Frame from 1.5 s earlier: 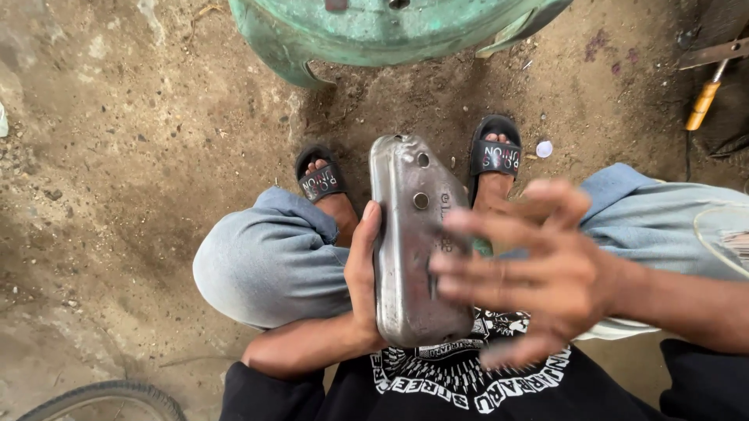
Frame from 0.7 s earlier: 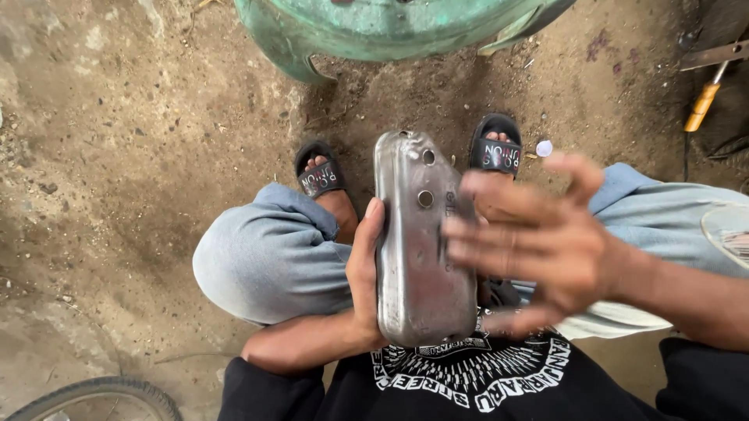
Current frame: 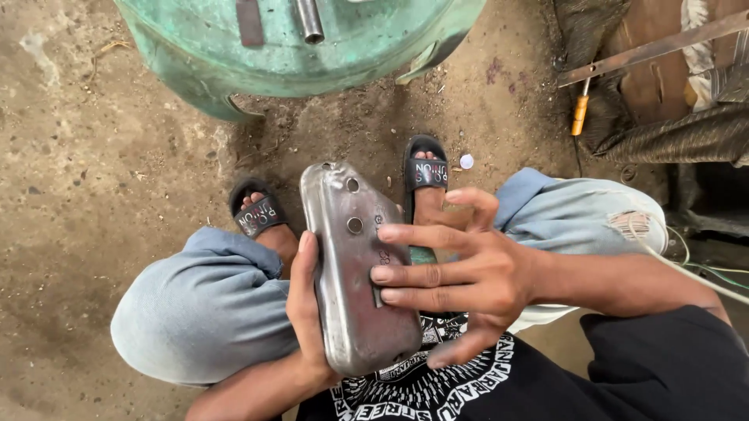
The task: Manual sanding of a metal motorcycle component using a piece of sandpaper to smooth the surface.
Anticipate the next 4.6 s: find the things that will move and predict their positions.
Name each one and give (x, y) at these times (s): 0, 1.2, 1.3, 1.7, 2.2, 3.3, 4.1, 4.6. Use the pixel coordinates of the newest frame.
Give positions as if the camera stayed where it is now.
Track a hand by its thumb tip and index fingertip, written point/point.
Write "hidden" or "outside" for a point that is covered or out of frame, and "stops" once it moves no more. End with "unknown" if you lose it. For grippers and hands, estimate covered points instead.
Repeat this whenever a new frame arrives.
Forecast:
small folded piece of dark sandpaper: (378, 295) (385, 265) (382, 307) (383, 272) (382, 281) (384, 302) (384, 291) (386, 301)
left hand: (306, 239)/(381, 225) (313, 235)/(362, 212) (305, 233)/(391, 228) (315, 240)/(361, 214) (313, 240)/(381, 213) (308, 232)/(383, 218) (309, 237)/(378, 216) (311, 235)/(382, 224)
right hand: (423, 358)/(388, 293) (424, 337)/(385, 274) (425, 363)/(387, 310) (427, 346)/(385, 277) (423, 351)/(384, 285) (430, 366)/(390, 309) (428, 356)/(387, 294) (426, 359)/(393, 303)

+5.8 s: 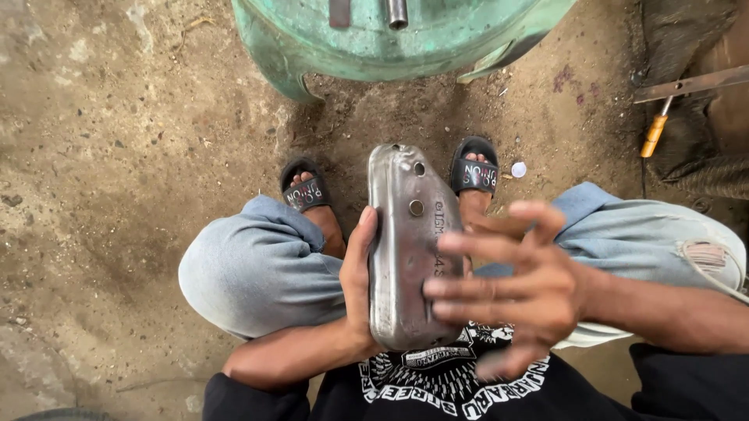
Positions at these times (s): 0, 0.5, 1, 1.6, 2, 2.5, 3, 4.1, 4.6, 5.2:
small folded piece of dark sandpaper: (429, 306) (431, 305) (431, 304) (442, 247) (433, 311) (433, 307) (433, 294) (439, 241) (438, 241) (427, 304)
right hand: (477, 368)/(434, 307) (469, 365)/(435, 304) (474, 366)/(438, 301) (471, 314)/(447, 249) (474, 369)/(437, 309) (476, 368)/(437, 309) (473, 358)/(437, 296) (471, 319)/(441, 250) (469, 319)/(439, 247) (468, 369)/(439, 302)

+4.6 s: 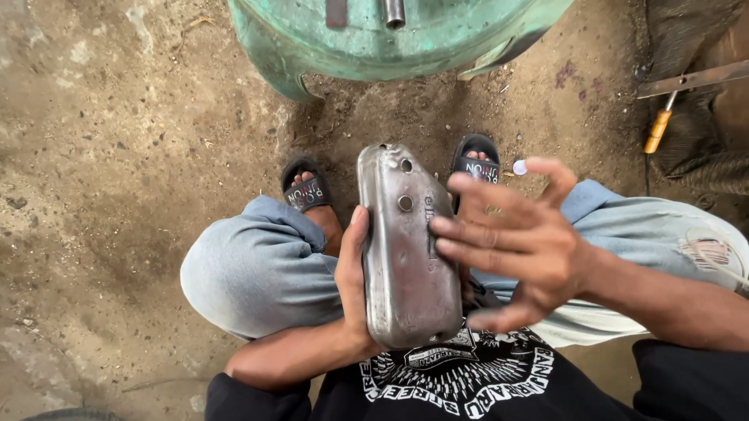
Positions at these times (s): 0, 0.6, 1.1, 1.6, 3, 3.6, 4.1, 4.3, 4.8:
small folded piece of dark sandpaper: (433, 242) (423, 305) (422, 316) (423, 308) (424, 290) (424, 304) (423, 285) (420, 303) (420, 317)
left hand: (361, 214)/(434, 199) (355, 209)/(446, 215) (359, 214)/(437, 214) (358, 214)/(444, 220) (361, 215)/(433, 224) (361, 216)/(440, 213) (364, 211)/(445, 212) (358, 212)/(434, 214) (359, 215)/(440, 218)
right hand: (465, 320)/(435, 249) (464, 369)/(435, 303) (467, 375)/(429, 310) (469, 369)/(429, 306) (463, 357)/(430, 292) (456, 359)/(428, 298) (460, 346)/(428, 285) (462, 369)/(430, 300) (461, 372)/(431, 313)

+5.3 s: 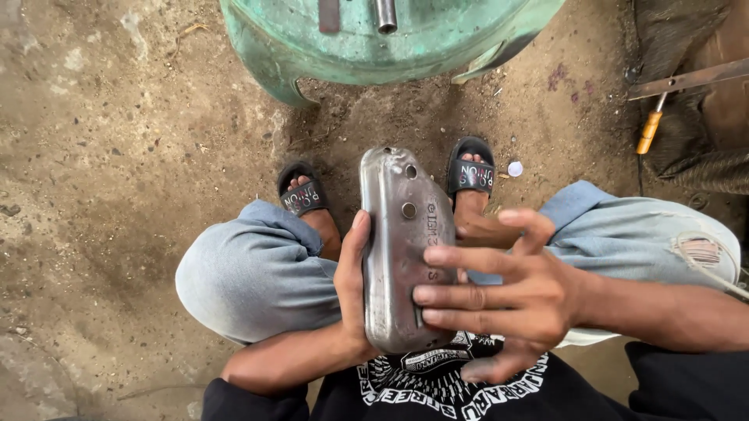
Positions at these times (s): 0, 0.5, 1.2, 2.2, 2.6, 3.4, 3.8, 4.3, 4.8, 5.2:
silver metal motorcycle cover with holes: (408, 257) (408, 258) (407, 258) (413, 262) (415, 264) (417, 265) (433, 270) (435, 270) (434, 270) (421, 265)
small folded piece of dark sandpaper: (419, 316) (419, 319) (423, 299) (429, 265) (440, 237) (445, 218) (463, 196) (465, 203) (465, 203) (457, 208)
left hand: (355, 217)/(435, 220) (358, 218)/(430, 212) (358, 217)/(437, 230) (366, 224)/(431, 213) (367, 221)/(455, 217) (369, 224)/(451, 212) (399, 260)/(447, 236) (414, 271)/(469, 254) (409, 263)/(465, 261) (387, 255)/(439, 225)
right hand: (462, 367)/(429, 311) (466, 381)/(422, 312) (469, 366)/(426, 299) (468, 331)/(436, 258) (485, 324)/(441, 245) (476, 312)/(446, 222) (484, 298)/(459, 188) (495, 317)/(464, 199) (489, 307)/(462, 198) (483, 312)/(454, 204)

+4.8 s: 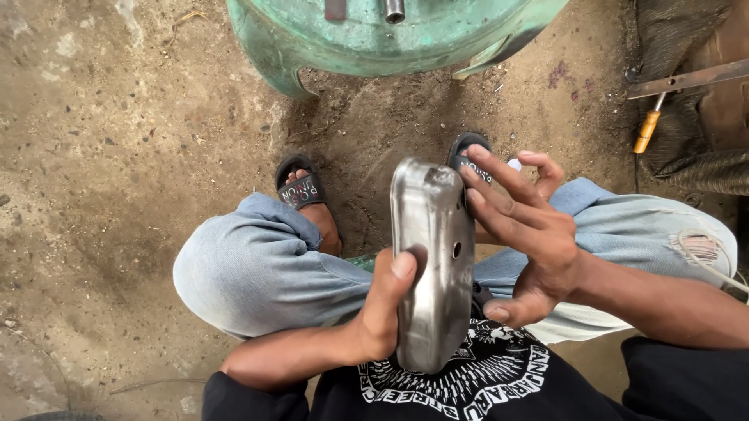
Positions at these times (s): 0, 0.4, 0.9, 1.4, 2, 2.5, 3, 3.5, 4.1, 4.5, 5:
silver metal motorcycle cover with holes: (433, 268) (420, 263) (428, 277) (424, 275) (411, 261) (422, 284) (442, 327) (435, 315) (434, 284) (429, 263) (425, 256)
small folded piece of dark sandpaper: (466, 200) (457, 205) (464, 205) (459, 211) (459, 229) (473, 257) (515, 306) (503, 292) (481, 240) (450, 271) (435, 295)
left hand: (408, 261)/(464, 260) (386, 252)/(438, 223) (398, 281)/(448, 246) (384, 266)/(455, 243) (361, 211)/(466, 239) (387, 220)/(489, 237) (400, 227)/(498, 239) (391, 227)/(486, 243) (401, 218)/(497, 238) (394, 219)/(471, 218) (383, 224)/(444, 222)
right hand: (489, 306)/(463, 195) (483, 311)/(454, 201) (491, 311)/(459, 208) (487, 315)/(456, 212) (496, 332)/(455, 237) (534, 346)/(475, 265) (611, 388)/(516, 317) (592, 374)/(506, 302) (553, 339)/(484, 241) (494, 355)/(453, 276) (472, 363)/(447, 300)

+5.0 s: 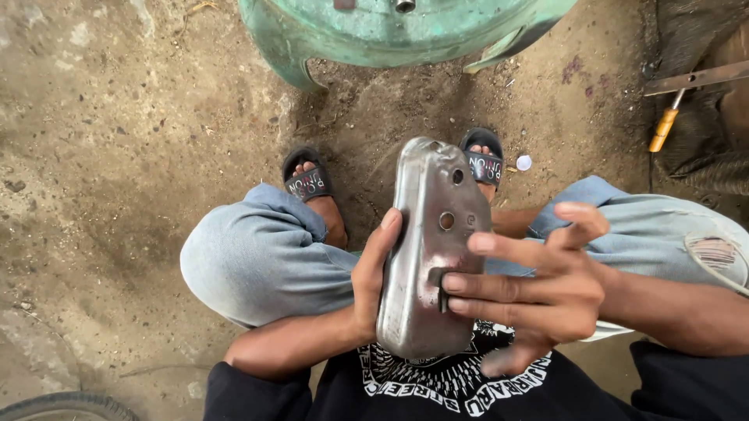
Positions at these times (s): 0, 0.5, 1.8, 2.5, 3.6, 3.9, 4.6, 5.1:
small folded piece of dark sandpaper: (442, 292) (431, 322) (431, 288) (429, 288) (436, 244) (434, 246) (436, 228) (437, 233)
left hand: (391, 218)/(454, 218) (388, 214)/(479, 217) (385, 204)/(451, 203) (382, 201)/(457, 203) (387, 204)/(443, 188) (386, 204)/(453, 186) (383, 204)/(459, 195) (384, 202)/(456, 191)
right hand: (478, 362)/(454, 298) (471, 384)/(442, 314) (467, 353)/(435, 288) (472, 372)/(437, 291) (475, 333)/(438, 251) (480, 345)/(436, 257) (469, 316)/(441, 235) (471, 318)/(440, 243)

